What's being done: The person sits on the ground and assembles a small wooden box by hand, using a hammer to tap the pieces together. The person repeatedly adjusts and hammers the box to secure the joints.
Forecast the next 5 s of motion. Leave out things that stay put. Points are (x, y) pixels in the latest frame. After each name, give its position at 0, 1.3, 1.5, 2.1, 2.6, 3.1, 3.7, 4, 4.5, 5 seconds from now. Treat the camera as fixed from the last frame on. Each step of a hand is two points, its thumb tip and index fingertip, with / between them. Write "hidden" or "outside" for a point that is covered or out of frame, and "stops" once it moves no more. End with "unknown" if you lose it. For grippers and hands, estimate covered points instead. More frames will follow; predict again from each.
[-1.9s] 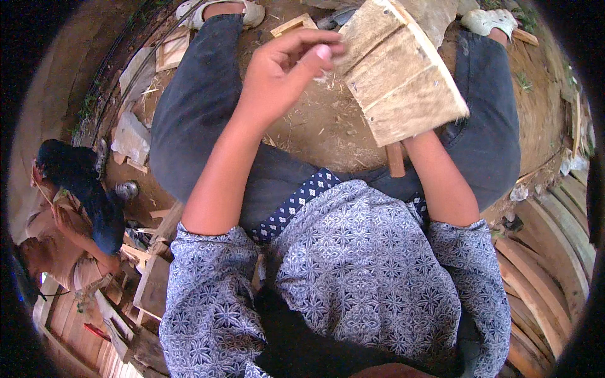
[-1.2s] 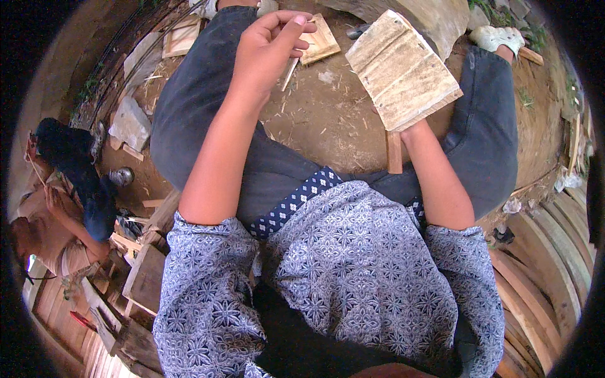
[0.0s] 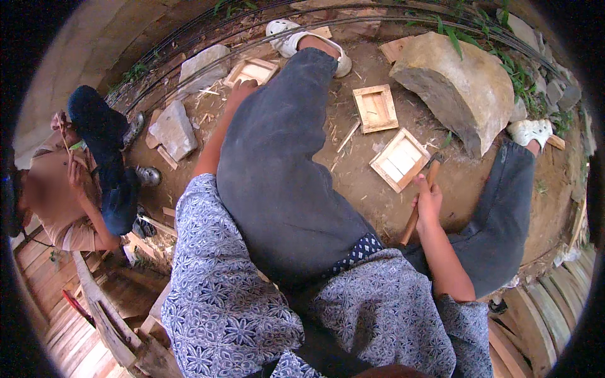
claw hammer with wooden handle: (423, 196) (479, 198) (472, 207) (471, 204) (472, 208) (480, 204) (460, 187) (484, 187) (508, 147) (511, 127)
deep pale wooden box: (251, 74) (469, 195) (464, 205) (465, 199) (461, 172) (482, 155) (488, 144) (472, 107) (467, 104) (467, 104)
shallow wooden box with weathered base: (400, 161) (400, 161) (400, 161) (400, 161) (400, 161) (388, 153) (327, 149) stops
left hand: (260, 95)/(260, 89) (444, 183)/(427, 106) (439, 187)/(430, 113) (436, 179)/(433, 109) (388, 130)/(391, 123) (374, 179)/(396, 167) (472, 149)/(458, 131) (452, 94)/(446, 93) (458, 95)/(438, 96) (460, 94)/(438, 95)
right hand: (421, 175)/(419, 180) (477, 190)/(474, 157) (474, 186)/(463, 159) (476, 179)/(464, 159) (484, 168)/(471, 154) (500, 163)/(488, 163) (487, 160)/(480, 157) (497, 170)/(494, 162) (513, 128)/(511, 117) (499, 113)/(506, 106)

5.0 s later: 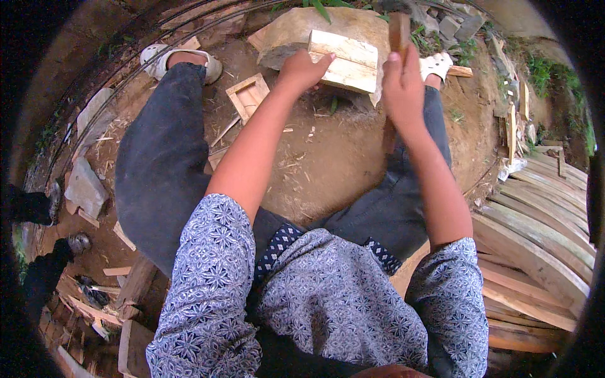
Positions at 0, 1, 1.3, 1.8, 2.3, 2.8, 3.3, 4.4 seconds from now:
claw hammer with wooden handle: (396, 66) (392, 65) (388, 76) (390, 112) (405, 77) (397, 62) (407, 64) (400, 69)
deep pale wooden box: (342, 62) (347, 62) (342, 59) (331, 39) (338, 38) (327, 35) stops
left hand: (333, 56)/(312, 65) (336, 55)/(315, 60) (332, 54)/(312, 56) (325, 54)/(321, 62) (329, 58)/(333, 73) (327, 56)/(329, 70) (327, 55)/(327, 68) (322, 55)/(323, 65)
right hand: (377, 57)/(386, 49) (389, 56)/(397, 49) (377, 63)/(387, 60) (387, 96)/(384, 94) (390, 66)/(397, 62) (390, 59)/(396, 55) (389, 54)/(397, 53) (387, 66)/(391, 67)

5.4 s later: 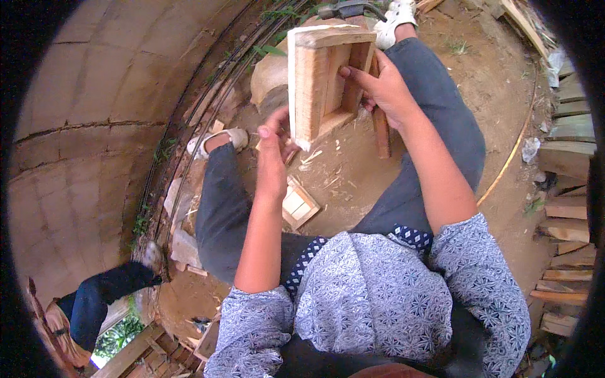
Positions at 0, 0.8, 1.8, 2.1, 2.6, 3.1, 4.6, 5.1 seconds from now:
claw hammer with wooden handle: (376, 85) (368, 104) (358, 104) (363, 104) (368, 114) (362, 105) (364, 81) (376, 89)
deep pale wooden box: (328, 83) (302, 113) (284, 110) (289, 87) (298, 87) (304, 86) (305, 89) (323, 100)
left hand: (286, 120)/(300, 107) (265, 125)/(277, 117) (271, 118)/(268, 117) (278, 92)/(265, 96) (281, 94)/(268, 89) (287, 91)/(272, 85) (297, 101)/(326, 98) (263, 100)/(305, 82)
right hand: (341, 67)/(349, 54) (348, 76)/(336, 84) (337, 94)/(339, 92) (351, 96)/(348, 94) (354, 103)/(350, 91) (345, 90)/(349, 76) (332, 70)/(352, 51) (349, 71)/(358, 69)

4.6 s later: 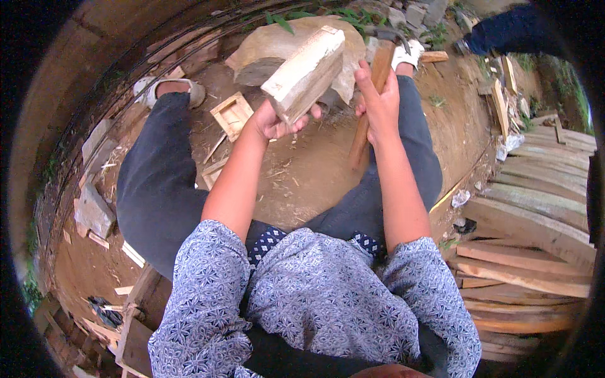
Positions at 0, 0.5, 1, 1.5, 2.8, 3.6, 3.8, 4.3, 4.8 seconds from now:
claw hammer with wooden handle: (372, 94) (374, 105) (357, 108) (351, 89) (347, 108) (362, 105) (382, 86) (371, 46) (370, 38)
deep pale wooden box: (304, 74) (322, 92) (299, 83) (305, 73) (304, 74) (308, 71) (312, 68) stops
left hand: (291, 81)/(319, 91) (269, 63)/(308, 68) (296, 73)/(292, 64) (306, 69)/(305, 60) (309, 71)/(306, 59) (293, 57)/(277, 55) (296, 53)/(279, 46) (299, 48)/(286, 37) (295, 48)/(284, 37)
right hand: (358, 71)/(371, 64) (364, 79)/(365, 81) (353, 90)/(354, 82) (346, 87)/(352, 71) (344, 95)/(353, 80) (360, 90)/(360, 76) (375, 72)/(373, 61) (364, 39)/(364, 27) (360, 31)/(362, 19)

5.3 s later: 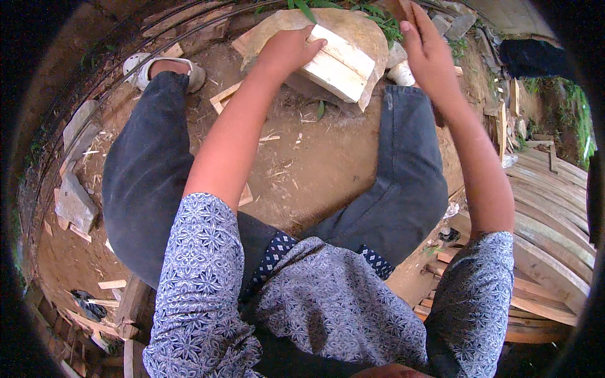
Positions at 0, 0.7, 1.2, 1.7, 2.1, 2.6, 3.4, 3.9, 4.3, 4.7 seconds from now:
claw hammer with wooden handle: (411, 33) (422, 81) (432, 161) (504, 289) (494, 290) (509, 240) (478, 228) (483, 173) (498, 194) (496, 195)
deep pale wooden box: (336, 64) (332, 66) (438, 115) outside outside (220, 182) (225, 108) (237, 116) (231, 119) (185, 151)
left hand: (322, 43)/(308, 28) (319, 48)/(303, 34) (347, 135)/(377, 111) (341, 314)/(354, 338) (317, 325)/(288, 250) (192, 201)/(149, 169) (224, 123)/(207, 124) (231, 139)/(218, 138) (215, 140)/(212, 139) (193, 167)/(181, 174)
right hand: (397, 31)/(400, 15) (418, 63)/(414, 53) (455, 145)/(435, 131) (518, 318)/(533, 226) (503, 315)/(524, 232) (536, 231)/(531, 191) (519, 181)/(500, 130) (503, 117)/(480, 85) (519, 152)/(502, 121) (516, 146)/(494, 108)

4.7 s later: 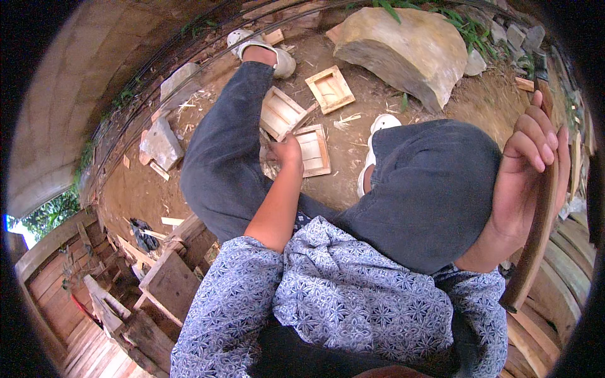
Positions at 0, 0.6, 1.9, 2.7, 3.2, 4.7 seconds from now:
claw hammer with wooden handle: (545, 189) (554, 212) (551, 214) (535, 132) (462, 77) (453, 88)
deep pale wooden box: (285, 114) (294, 96) stops
left hand: (289, 131)/(276, 135) (334, 97)/(335, 92) (415, 50)/(419, 45) (415, 66)/(418, 47) stops
right hand: (562, 135)/(539, 94) (571, 172)/(557, 131) (570, 190)/(560, 153) (547, 115)/(546, 111) (455, 77)/(462, 67) (448, 90)/(457, 77)

